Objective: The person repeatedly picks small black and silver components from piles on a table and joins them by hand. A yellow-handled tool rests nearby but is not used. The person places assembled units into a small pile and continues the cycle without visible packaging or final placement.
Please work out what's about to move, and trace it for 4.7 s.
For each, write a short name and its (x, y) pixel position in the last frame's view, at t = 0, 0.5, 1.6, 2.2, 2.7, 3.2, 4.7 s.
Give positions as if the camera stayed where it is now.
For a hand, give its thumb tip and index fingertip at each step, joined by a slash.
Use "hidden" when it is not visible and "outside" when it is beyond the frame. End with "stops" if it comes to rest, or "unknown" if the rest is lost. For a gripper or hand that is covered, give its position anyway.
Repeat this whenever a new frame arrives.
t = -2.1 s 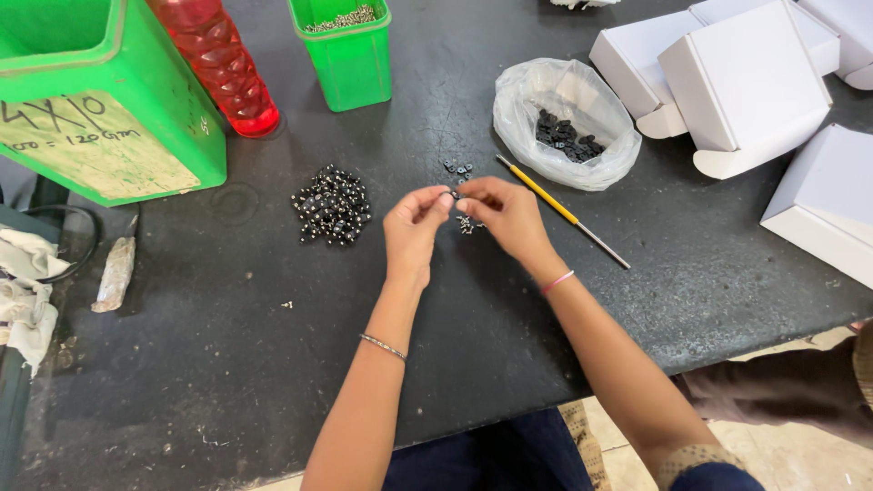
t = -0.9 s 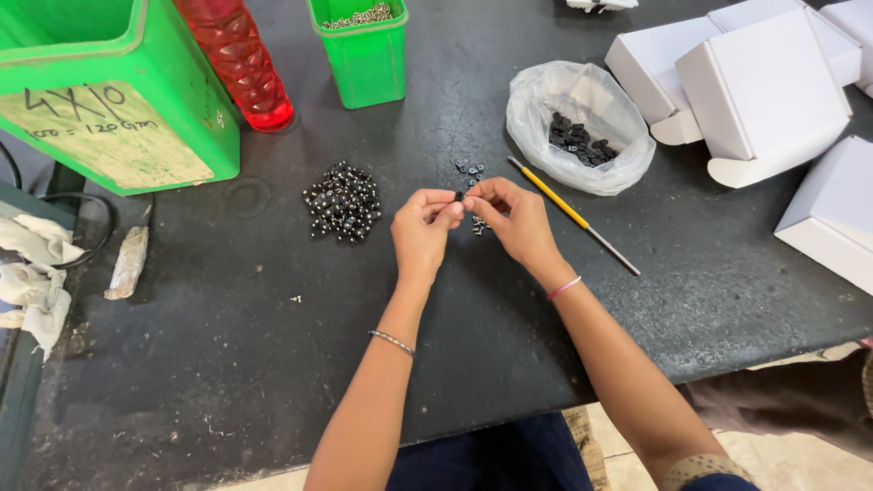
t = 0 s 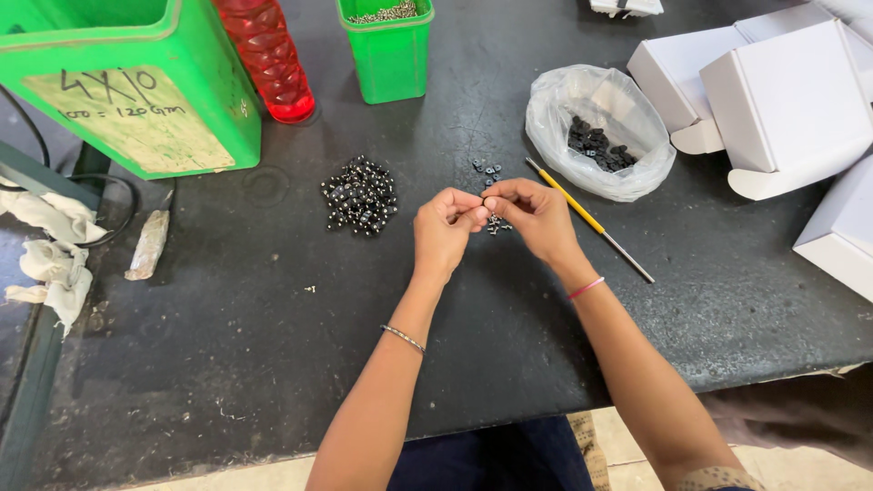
small black plastic clip: (483, 202) (355, 192) hidden hidden hidden hidden hidden
small black plastic clip: hidden hidden hidden (455, 183) (467, 200) (479, 215) hidden
left hand: (483, 207)/(480, 204) (369, 188)/(363, 178) (486, 182)/(471, 179) (462, 186)/(450, 187) (477, 211)/(475, 211) outside (475, 220)/(467, 213)
right hand: (492, 203)/(489, 194) (529, 181)/(525, 170) (511, 189)/(514, 185) (501, 186)/(500, 180) (514, 199)/(514, 192) stops

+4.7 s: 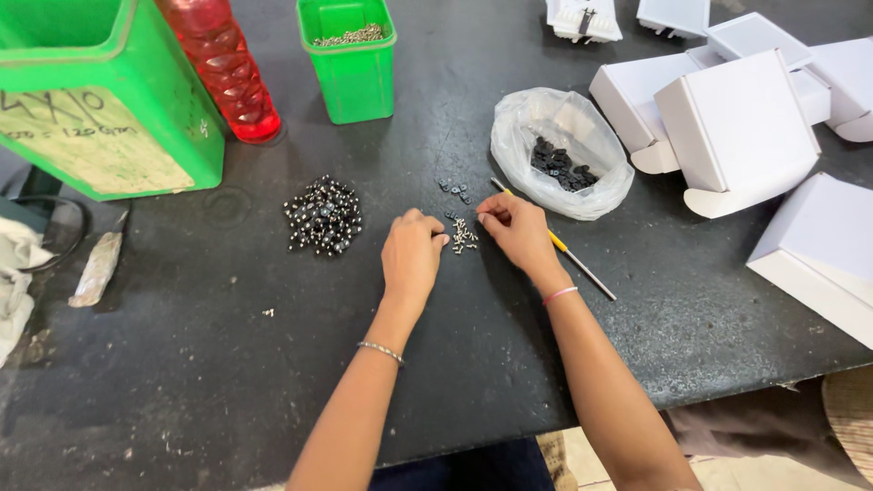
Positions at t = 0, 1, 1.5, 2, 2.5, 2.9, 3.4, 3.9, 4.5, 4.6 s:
small black plastic clip: hidden (464, 224) (465, 219) (470, 219) (472, 220) (448, 208) (453, 211) (464, 218) (476, 217) (476, 216)
left hand: (446, 239)/(438, 232) (458, 230)/(458, 220) (462, 226)/(459, 223) (463, 227)/(461, 222) (468, 227)/(467, 218) (443, 210)/(442, 205) (452, 219)/(453, 205) (461, 225)/(459, 219) (470, 224)/(468, 218) (473, 224)/(470, 218)
right hand: (484, 217)/(484, 211) (476, 225)/(473, 218) (474, 223)/(473, 219) (476, 224)/(476, 212) (478, 219)/(479, 215) (490, 243)/(488, 229) (483, 234)/(484, 228) (471, 221)/(474, 217) (483, 219)/(478, 210) (482, 218)/(479, 209)

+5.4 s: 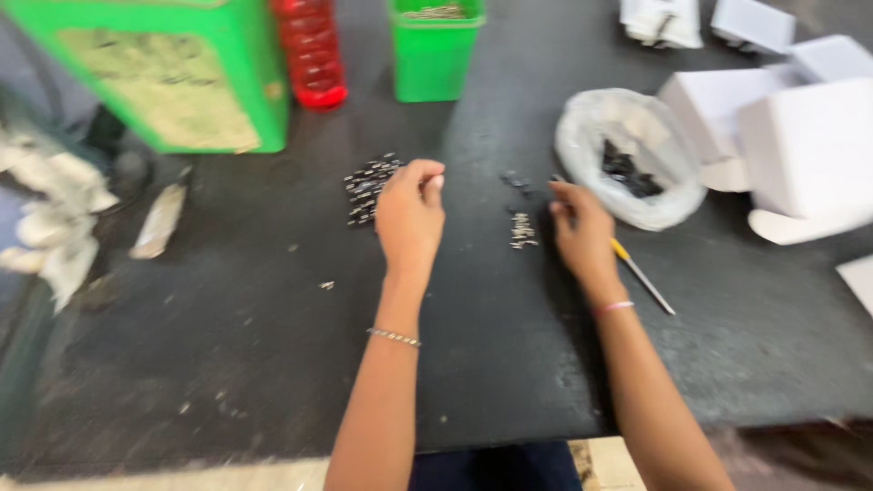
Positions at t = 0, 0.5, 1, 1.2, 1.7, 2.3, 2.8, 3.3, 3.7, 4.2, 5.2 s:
small black plastic clip: hidden (518, 191) (505, 207) (501, 210) (486, 196) (492, 203) (503, 206) (506, 211) (514, 211) (506, 198) (511, 203)
left hand: (436, 178)/(434, 169) (484, 201)/(483, 193) (500, 213)/(499, 195) (493, 210)/(489, 201) (482, 197)/(484, 190) (486, 206)/(487, 197) (495, 210)/(494, 203) (500, 213)/(502, 208) (507, 213)/(508, 206) (498, 203)/(497, 193) (507, 207)/(506, 201)
right hand: (556, 203)/(554, 186) (520, 201)/(523, 187) (518, 210)/(519, 203) (518, 212)/(513, 203) (535, 215)/(526, 204) (518, 217)/(520, 212) (514, 211)/(519, 208) (514, 213)/(518, 208) (517, 215)/(516, 207) (521, 208)/(519, 198) (521, 209)/(517, 203)

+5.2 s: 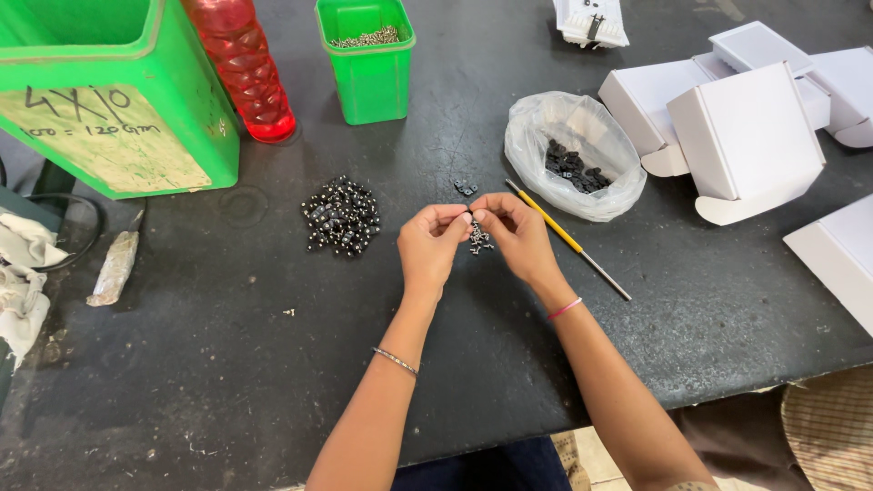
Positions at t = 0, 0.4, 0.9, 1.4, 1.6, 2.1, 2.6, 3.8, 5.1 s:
small black plastic clip: (469, 210) (472, 210) (473, 212) (481, 214) (480, 215) (469, 202) (438, 196) (468, 214) hidden
left hand: (466, 215)/(464, 208) (467, 216)/(467, 210) (469, 218)/(469, 211) (475, 221)/(475, 213) (473, 223)/(475, 216) (463, 210)/(460, 200) (441, 202)/(439, 192) (467, 222)/(464, 216) (385, 199)/(381, 187)

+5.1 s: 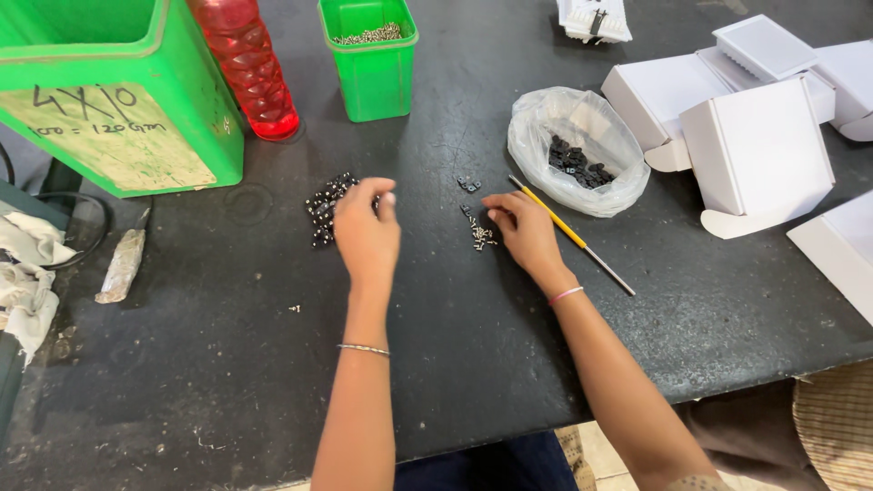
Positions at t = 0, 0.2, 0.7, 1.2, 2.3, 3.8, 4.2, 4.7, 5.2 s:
small black plastic clip: hidden hidden (475, 181) (462, 215) (450, 212) (449, 199) (450, 198) (464, 202) (468, 206)
left hand: (388, 197)/(385, 185) (420, 201)/(417, 190) (438, 206)/(437, 196) (462, 219)/(460, 206) (444, 216)/(447, 203) (444, 202)/(442, 198) (443, 201)/(444, 190) (458, 210)/(459, 201) (465, 213)/(462, 208)
right hand: (492, 213)/(489, 202) (491, 201)/(486, 190) (486, 185)/(483, 182) (469, 214)/(472, 207) (487, 206)/(486, 201) (474, 219)/(477, 211) (469, 216)/(473, 210) (476, 208)/(476, 201) (476, 211)/(477, 205)

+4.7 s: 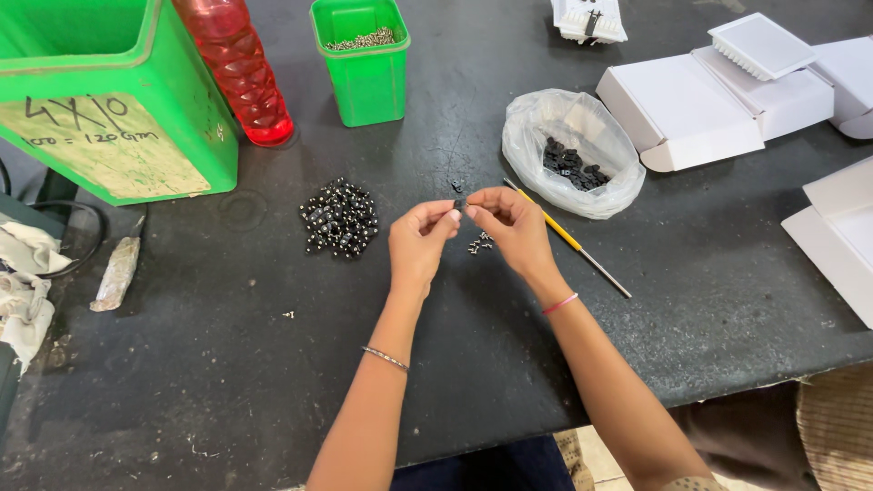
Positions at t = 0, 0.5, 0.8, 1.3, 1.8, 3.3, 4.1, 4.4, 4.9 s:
left hand: (455, 212)/(455, 204) (461, 216)/(458, 211) (463, 219)/(461, 212) (464, 219)/(464, 212) (352, 204)/(350, 197) (443, 227)/(441, 214) (459, 220)/(455, 218) (459, 222)/(458, 218) (469, 219)/(466, 211)
right hand: (472, 211)/(472, 203) (472, 213)/(473, 207) (475, 218)/(473, 207) (478, 218)/(474, 204) (523, 187)/(519, 177) (492, 222)/(493, 217) (471, 221)/(474, 214) (473, 221)/(470, 211) (481, 212)/(477, 205)

